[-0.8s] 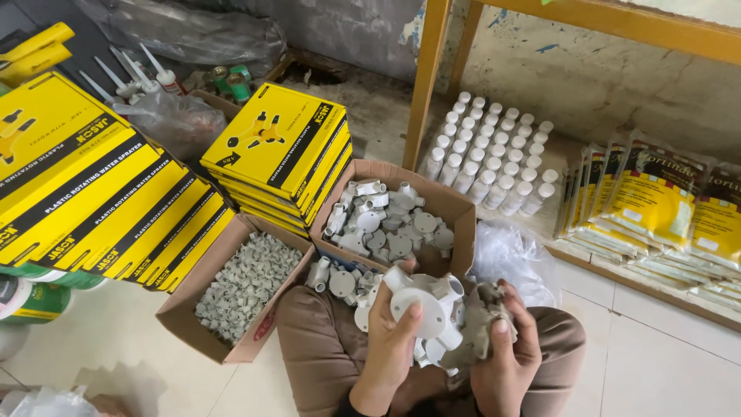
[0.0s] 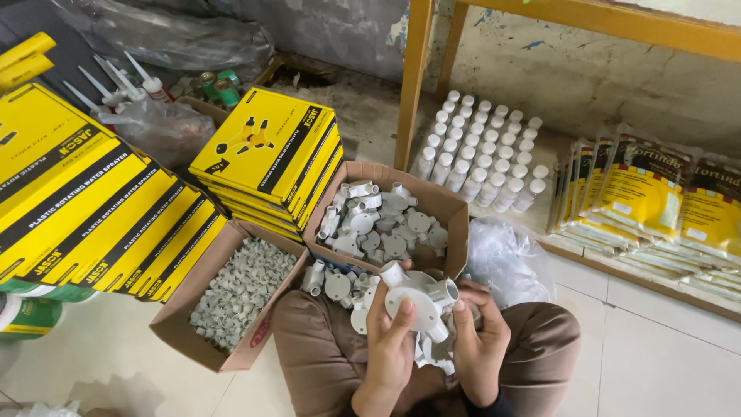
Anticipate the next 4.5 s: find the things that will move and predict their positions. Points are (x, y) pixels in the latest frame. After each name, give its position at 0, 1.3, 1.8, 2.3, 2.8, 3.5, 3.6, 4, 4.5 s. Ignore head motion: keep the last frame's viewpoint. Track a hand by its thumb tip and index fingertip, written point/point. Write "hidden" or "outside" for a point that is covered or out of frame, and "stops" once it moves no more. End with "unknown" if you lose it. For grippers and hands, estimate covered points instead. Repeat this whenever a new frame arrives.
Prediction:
white round plastic junction box: (418, 305) (413, 291) (408, 300) (415, 321) (417, 339) (418, 315) (415, 316) (425, 323) (418, 328)
grey-beige cleaning rag: (472, 310) (430, 314) (444, 329) (458, 324) (435, 311) (439, 326) (443, 330) (461, 296) (460, 321)
left hand: (408, 300)/(407, 265) (380, 305)/(414, 273) (377, 317)/(397, 272) (399, 348)/(402, 285) (438, 400)/(425, 292) (398, 336)/(426, 295) (380, 319)/(428, 307) (367, 305)/(407, 280) (364, 327)/(408, 308)
right hand: (460, 301)/(454, 298) (414, 316)/(422, 319) (429, 319)/(435, 316) (444, 310)/(449, 304) (442, 356)/(430, 326) (461, 346)/(447, 336) (441, 354)/(433, 343) (479, 299)/(461, 284) (457, 311)/(454, 319)

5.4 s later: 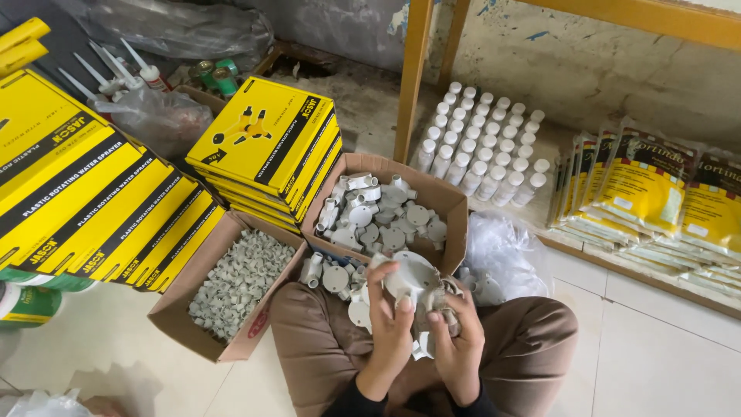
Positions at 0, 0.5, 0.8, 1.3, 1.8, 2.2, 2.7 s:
white round plastic junction box: (412, 284) (428, 296) (459, 341) (393, 292) (402, 281) (404, 292) (389, 296)
grey-beige cleaning rag: (443, 307) (462, 294) (453, 299) (439, 305) (463, 302) (428, 290) (424, 314)
left hand: (407, 295)/(395, 266) (448, 334)/(434, 302) (458, 381)/(478, 367) (407, 303)/(359, 270) (404, 295)/(395, 279) (400, 314)/(401, 272) (357, 293)/(383, 280)
right hand: (438, 312)/(436, 297) (469, 279)/(456, 292) (450, 272)/(441, 282) (443, 299)/(449, 295) (470, 299)/(464, 289) (424, 306)/(421, 302) (428, 345)/(407, 341)

